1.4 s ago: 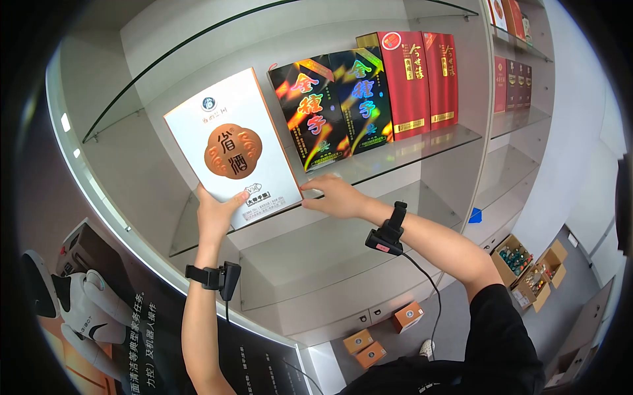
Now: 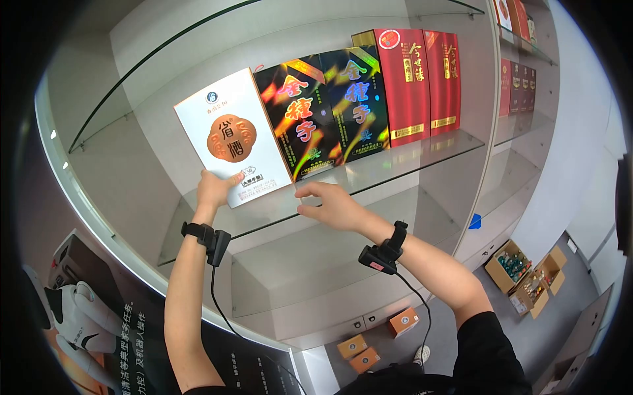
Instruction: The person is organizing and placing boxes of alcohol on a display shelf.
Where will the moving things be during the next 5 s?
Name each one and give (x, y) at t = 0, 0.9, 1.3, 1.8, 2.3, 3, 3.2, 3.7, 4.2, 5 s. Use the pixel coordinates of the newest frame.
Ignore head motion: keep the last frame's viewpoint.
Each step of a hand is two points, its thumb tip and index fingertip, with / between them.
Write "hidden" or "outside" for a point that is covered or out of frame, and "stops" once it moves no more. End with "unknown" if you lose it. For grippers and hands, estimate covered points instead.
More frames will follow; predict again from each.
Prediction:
white and orange liquor box: (403, 321) (403, 321) (403, 321) (403, 321) (403, 321) (403, 321) (403, 321) (408, 320) (410, 323) (386, 335)
left hand: (241, 173)/(215, 175) (262, 213)/(227, 190) (319, 321)/(313, 312) (336, 367)/(330, 367) (363, 370)/(355, 368) (412, 332)/(402, 319) (412, 325)/(404, 309) (410, 327)/(412, 307) (411, 328)/(410, 307) (385, 352)/(375, 318)
right hand: (300, 210)/(298, 196) (303, 202)/(301, 198) (347, 245)/(340, 244) (420, 354)/(421, 357) (435, 357)/(431, 359) (442, 365)/(435, 368) (442, 368)/(435, 369) (456, 365)/(447, 364) (443, 365)/(435, 366) (401, 350)/(406, 320)

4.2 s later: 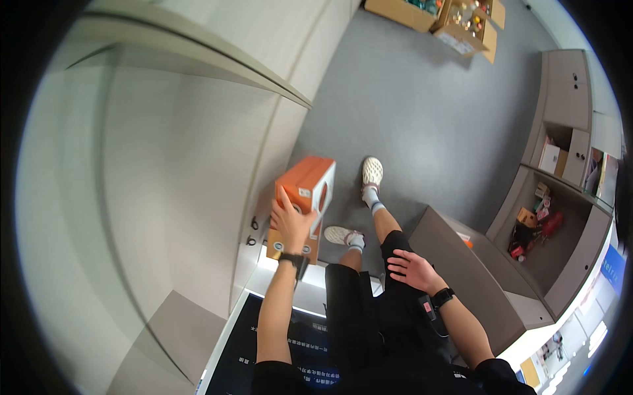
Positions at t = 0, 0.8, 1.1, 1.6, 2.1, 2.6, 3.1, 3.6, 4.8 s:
white and orange liquor box: (306, 190) (269, 379) outside outside outside hidden hidden hidden hidden
left hand: (312, 211)/(279, 187) outside outside outside unknown
right hand: (407, 252)/(395, 251) outside/(263, 393) outside outside outside unknown

